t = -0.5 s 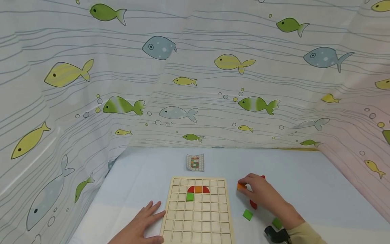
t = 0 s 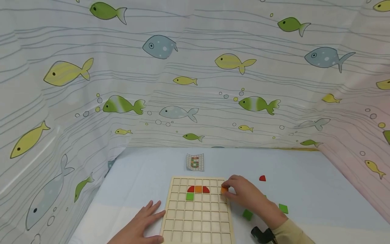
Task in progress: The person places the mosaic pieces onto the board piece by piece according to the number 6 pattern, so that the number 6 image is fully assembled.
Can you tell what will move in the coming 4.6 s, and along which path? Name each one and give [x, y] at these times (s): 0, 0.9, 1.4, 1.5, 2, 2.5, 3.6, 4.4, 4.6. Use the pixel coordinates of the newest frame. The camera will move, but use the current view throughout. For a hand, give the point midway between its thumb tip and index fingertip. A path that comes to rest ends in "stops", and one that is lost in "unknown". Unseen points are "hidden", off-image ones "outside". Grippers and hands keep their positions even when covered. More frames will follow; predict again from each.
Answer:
orange square tile: [224, 191] [204, 196] [195, 200] [193, 202] [189, 205] stops
right hand: [219, 193] [199, 199] [189, 203] [187, 205] [184, 209] [182, 210] [193, 206] [216, 207] [220, 210]

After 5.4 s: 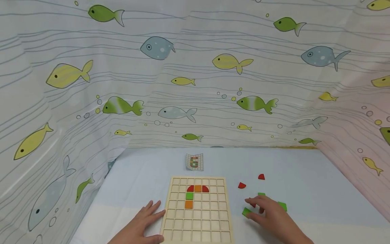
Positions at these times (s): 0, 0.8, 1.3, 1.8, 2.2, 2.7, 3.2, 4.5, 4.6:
green square tile: [276, 221] [276, 221] [275, 220] [276, 220] [274, 218] [258, 213] [241, 205] [206, 202] [204, 203]
right hand: [242, 210] [268, 215] [269, 222] [271, 226] [268, 223] [254, 217] [236, 210] [201, 205] [199, 206]

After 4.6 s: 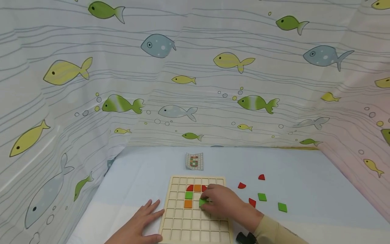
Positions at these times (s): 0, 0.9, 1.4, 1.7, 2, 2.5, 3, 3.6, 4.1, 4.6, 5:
right hand: [198, 205] [191, 208] [192, 209] [203, 203] [218, 196] [245, 186] [257, 181] [259, 184] [259, 184] [259, 185] [254, 183]

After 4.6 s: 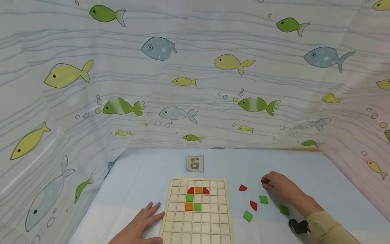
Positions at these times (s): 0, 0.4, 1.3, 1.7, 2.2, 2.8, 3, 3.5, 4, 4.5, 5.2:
red quarter-circle tile: [264, 182] [259, 180] [237, 186] [227, 190] [219, 196] [211, 201] [208, 203] [205, 206] stops
right hand: [261, 187] [255, 186] [232, 191] [223, 195] [214, 201] [206, 206] [204, 208] [200, 211] [199, 212] [205, 208] [237, 204]

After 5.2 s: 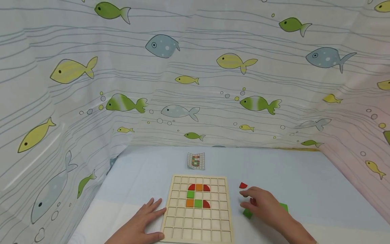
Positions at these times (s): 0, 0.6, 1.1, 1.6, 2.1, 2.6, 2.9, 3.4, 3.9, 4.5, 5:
green square tile: [284, 207] [284, 207] [284, 207] [284, 207] [284, 208] [282, 207] [275, 204] [257, 204] [247, 203] [233, 205] [219, 211]
right hand: [237, 201] [265, 202] [279, 206] [281, 211] [281, 212] [278, 211] [270, 209] [254, 208] [243, 207] [230, 209] [216, 214]

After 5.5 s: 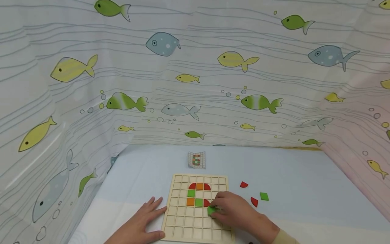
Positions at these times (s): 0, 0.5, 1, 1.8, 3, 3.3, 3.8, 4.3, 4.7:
right hand: [208, 215] [203, 217] [202, 219] [220, 211] [252, 204] [252, 206] [255, 208] stops

